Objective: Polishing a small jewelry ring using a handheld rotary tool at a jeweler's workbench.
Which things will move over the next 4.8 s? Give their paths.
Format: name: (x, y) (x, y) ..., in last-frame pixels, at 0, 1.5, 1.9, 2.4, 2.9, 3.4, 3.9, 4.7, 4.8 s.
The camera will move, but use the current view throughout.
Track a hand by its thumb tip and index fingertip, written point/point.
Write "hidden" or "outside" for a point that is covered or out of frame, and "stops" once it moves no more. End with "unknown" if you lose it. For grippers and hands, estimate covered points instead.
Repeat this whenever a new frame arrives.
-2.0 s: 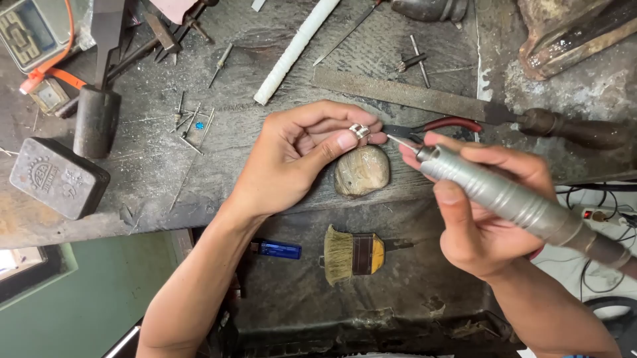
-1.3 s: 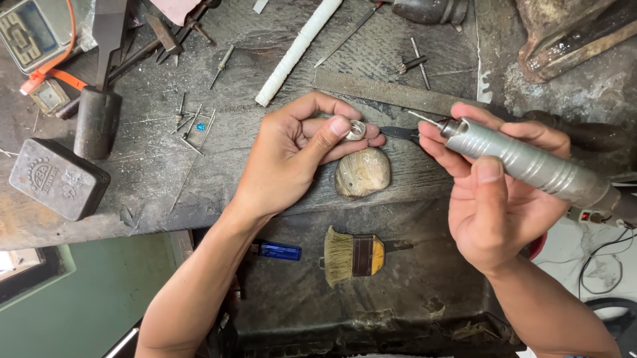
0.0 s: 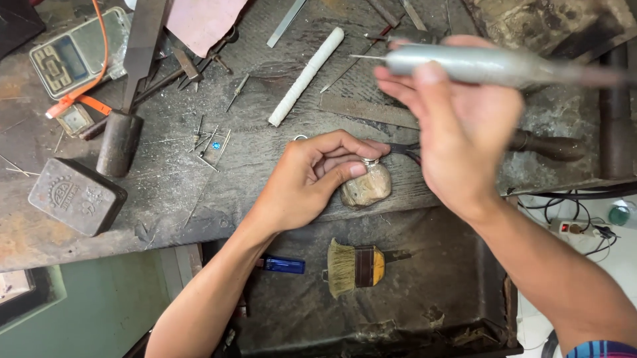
silver rotary tool handpiece: (468, 66) (474, 192) (471, 193) (474, 196) (478, 198) (476, 195) (475, 193) (471, 199) (474, 202)
left hand: (365, 168)/(376, 158) (369, 164)/(361, 170) (370, 163)/(364, 171) (372, 162)/(359, 171) (368, 158)/(377, 156) (366, 153)/(371, 150) (369, 164)/(366, 167) stops
right hand: (415, 73)/(429, 44) (419, 183)/(441, 164) (414, 183)/(440, 162) (414, 186)/(437, 163) (425, 188)/(451, 167) (428, 185)/(451, 167) (429, 184)/(452, 168) (412, 189)/(439, 168) (419, 191)/(450, 169)

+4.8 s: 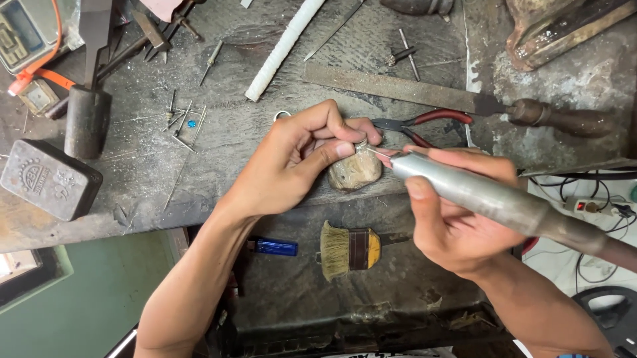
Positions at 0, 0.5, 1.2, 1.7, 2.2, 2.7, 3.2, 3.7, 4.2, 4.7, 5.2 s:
silver rotary tool handpiece: (471, 191) (490, 187) (493, 186) (496, 184) (489, 182) (490, 179) (489, 177) (489, 177) (484, 180) (477, 185) (474, 181)
small silver ring: (361, 145) (350, 121) (347, 126) (351, 123) (356, 137) (354, 134) (349, 135) (349, 136) (346, 123) (361, 143) (362, 145)
left hand: (352, 143)/(346, 149) (346, 130)/(360, 110) (340, 120)/(347, 118) (348, 132)/(355, 101) (352, 139)/(361, 100) (357, 150)/(347, 98) (357, 149)/(344, 104) (357, 150)/(346, 104) (351, 136)/(352, 114) (358, 148)/(356, 143) (355, 148)/(349, 154)
right hand: (409, 177)/(446, 152) (432, 175)/(460, 149) (434, 171)/(461, 147) (439, 171)/(463, 146) (432, 173)/(459, 145) (433, 171)/(456, 144) (434, 167)/(457, 143) (433, 167)/(456, 145) (427, 172)/(453, 147) (425, 177)/(454, 150) (423, 175)/(453, 149)

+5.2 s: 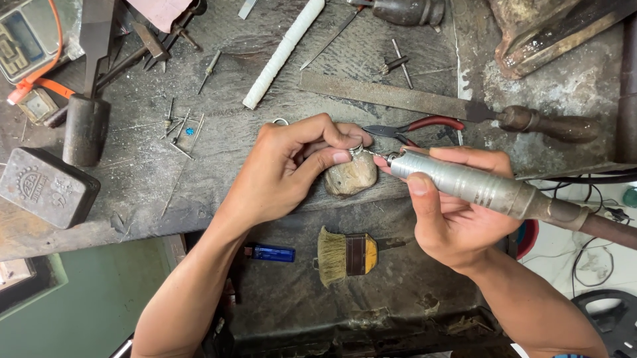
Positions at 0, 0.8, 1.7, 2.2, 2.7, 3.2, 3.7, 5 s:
silver rotary tool handpiece: (466, 184) (460, 187) (464, 188) (460, 190) (461, 190) (492, 195) (490, 192) (485, 178)
small silver ring: (356, 150) (355, 152) (356, 151) (356, 154) (355, 155) (349, 138) (343, 130) (342, 128)
left hand: (349, 154)/(343, 160) (350, 155)/(338, 164) (351, 154)/(341, 163) (349, 152)/(335, 164) (350, 154)/(336, 167) (349, 147)/(362, 126) (334, 130)/(340, 120) (330, 126)/(345, 115)
right hand: (416, 179)/(445, 154) (402, 180)/(431, 154) (411, 184)/(441, 155) (396, 181)/(428, 153) (397, 179)/(425, 155) (431, 183)/(464, 158) (432, 179)/(459, 156) (431, 169)/(459, 145)

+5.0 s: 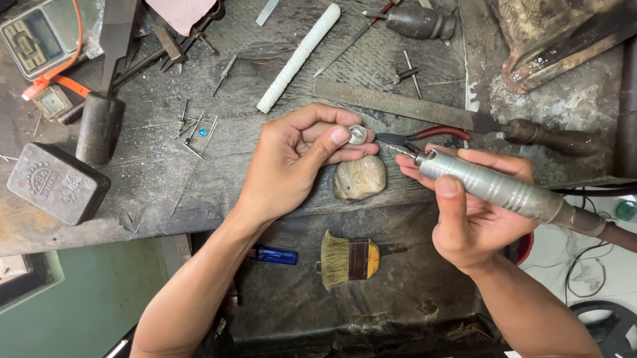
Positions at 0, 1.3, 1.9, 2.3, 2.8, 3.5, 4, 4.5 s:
silver rotary tool handpiece: (494, 187) (491, 168) (487, 166) (489, 165) (487, 164) (488, 165) (484, 166) (467, 185)
small silver ring: (356, 134) (356, 142) (351, 142) (351, 142) (359, 143) (343, 123) stops
white wax stick: (298, 58) (298, 58) (298, 58) (298, 58) (298, 58) (298, 58) (298, 56) (398, 105)
left hand: (345, 132)/(359, 122) (363, 159)/(354, 109) (364, 162)/(348, 115) (361, 159)/(348, 120) (358, 155)/(358, 124) (342, 131)/(348, 114) (282, 93)/(268, 69) (352, 151)/(356, 138)
right hand: (442, 177)/(469, 154) (443, 162)/(461, 140) (445, 162)/(460, 139) (445, 161)/(460, 138) (449, 163)/(464, 140) (451, 162)/(467, 138) (445, 165)/(461, 141) (427, 191)/(447, 159)

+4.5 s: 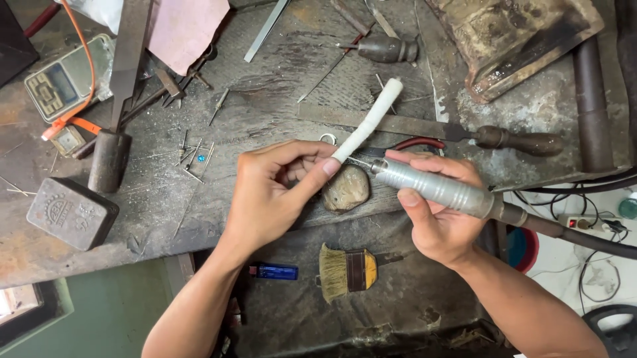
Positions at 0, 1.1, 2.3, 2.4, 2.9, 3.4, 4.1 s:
silver rotary tool handpiece: (438, 188) (456, 175) (441, 193) stops
small silver ring: (327, 140) (347, 164) stops
white wax stick: (370, 121) (280, 83) stops
left hand: (334, 165)/(336, 153) (339, 168)/(352, 145) (340, 166)/(332, 175) (341, 167)/(331, 176) stops
right hand: (403, 195)/(419, 166) (424, 175)/(439, 157) (405, 192)/(424, 169) (406, 191)/(425, 169) (405, 191)/(422, 167) (407, 192)/(423, 168) (396, 190)/(417, 165)

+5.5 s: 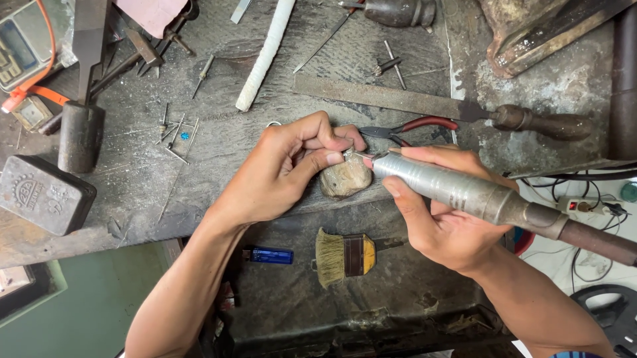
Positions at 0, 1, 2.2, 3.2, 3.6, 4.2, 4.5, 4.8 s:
silver rotary tool handpiece: (449, 187) (455, 192) (448, 191) (466, 178) (456, 186) (448, 198) (445, 199) (448, 189)
right hand: (390, 180)/(415, 153) (405, 188)/(429, 158) (391, 187)/(415, 156) (427, 179)/(454, 153) (416, 184)/(434, 157) (397, 188)/(419, 157) (392, 191)/(417, 160) (394, 184)/(416, 151)

